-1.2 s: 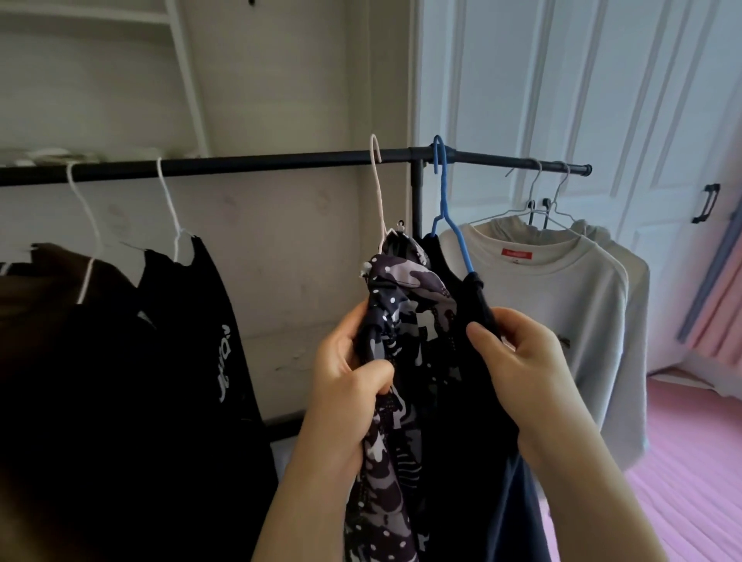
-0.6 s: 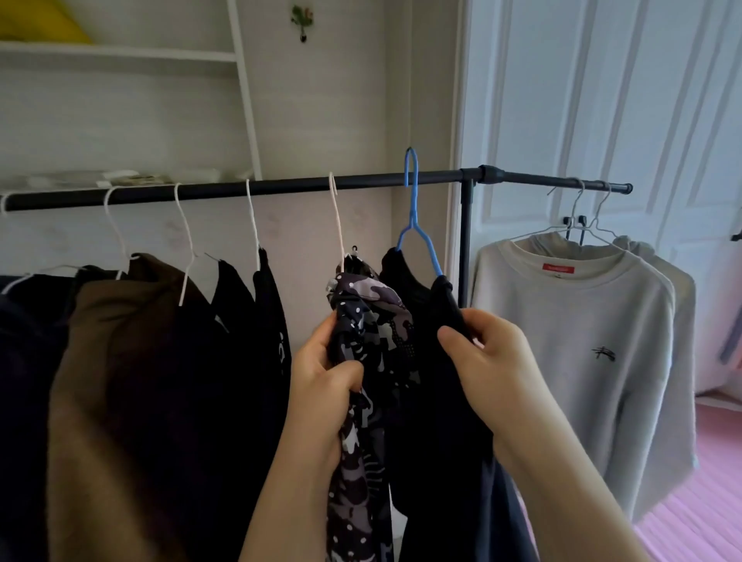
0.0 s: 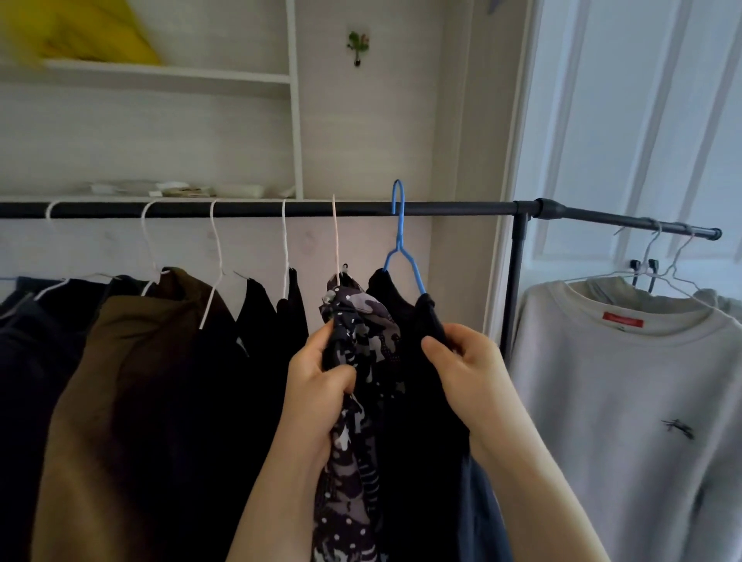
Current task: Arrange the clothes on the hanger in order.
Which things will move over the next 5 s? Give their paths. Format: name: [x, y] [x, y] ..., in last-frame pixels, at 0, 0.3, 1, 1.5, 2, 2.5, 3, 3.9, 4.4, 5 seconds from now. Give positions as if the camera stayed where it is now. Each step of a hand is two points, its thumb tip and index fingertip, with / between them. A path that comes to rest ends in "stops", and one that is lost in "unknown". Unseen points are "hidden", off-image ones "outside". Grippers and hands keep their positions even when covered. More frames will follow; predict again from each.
camouflage jacket on hanger: [357, 417] [360, 397] [373, 392] [364, 396] [360, 421] [347, 402] stops
black T-shirt on blue hanger: [427, 429] [426, 405] [437, 402] [427, 410] [419, 391] stops
light gray crewneck sweatshirt on hanger: [620, 435] [620, 435] [620, 435] [620, 435] [620, 435] [620, 435] [620, 435] outside [735, 421] outside
pale gray hooded jacket on hanger: [721, 307] [721, 307] [721, 307] [721, 307] [721, 307] [721, 307] [721, 307] outside outside outside
left hand: [353, 376]/[366, 313] [356, 357]/[367, 300] [371, 355]/[377, 308] [361, 361]/[367, 310] [362, 372]/[348, 318] [579, 356]/[584, 305] outside/[738, 317] [735, 344]/[724, 325] [709, 332]/[725, 314] [731, 355]/outside
right hand: [425, 339]/[409, 336] [424, 322]/[410, 317] [442, 337]/[430, 335] [435, 350]/[426, 346] [466, 386]/[461, 372] [689, 364]/[676, 349] outside outside/[732, 327] outside outside

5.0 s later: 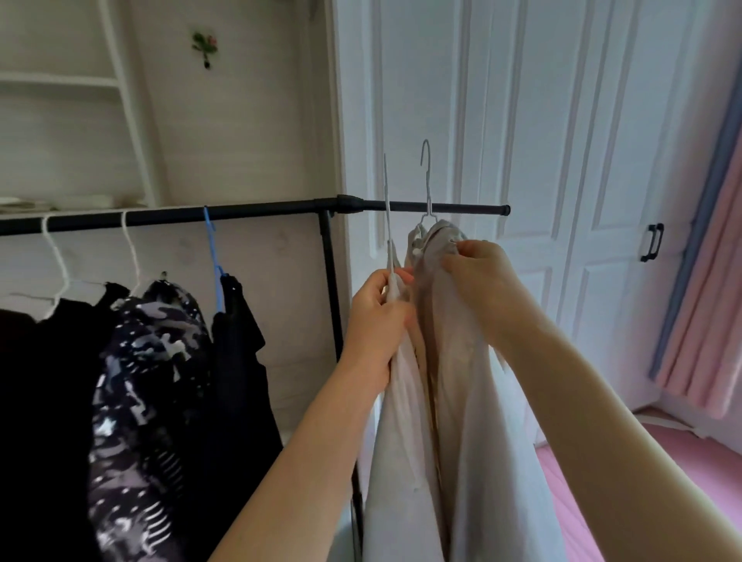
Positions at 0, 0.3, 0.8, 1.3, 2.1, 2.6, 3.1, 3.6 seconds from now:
light gray crewneck sweatshirt on hanger: [397, 423] [346, 493] [248, 555] [269, 472] [297, 392] [286, 403] [293, 406] [302, 412]
pale gray hooded jacket on hanger: [470, 400] [425, 484] [332, 553] [333, 449] [345, 360] [338, 368] [341, 371] [340, 376]
left hand: [404, 321]/[422, 283] [324, 389]/[346, 346] [197, 462]/[222, 407] [241, 375]/[259, 335] [285, 305]/[296, 275] [280, 322]/[291, 293] [282, 325]/[292, 298] [295, 326]/[299, 305]
right hand: [448, 255]/[427, 268] [399, 304]/[385, 331] [308, 369]/[300, 409] [310, 312]/[312, 344] [329, 262]/[328, 286] [333, 273]/[340, 291] [337, 277]/[339, 295] [323, 286]/[325, 308]

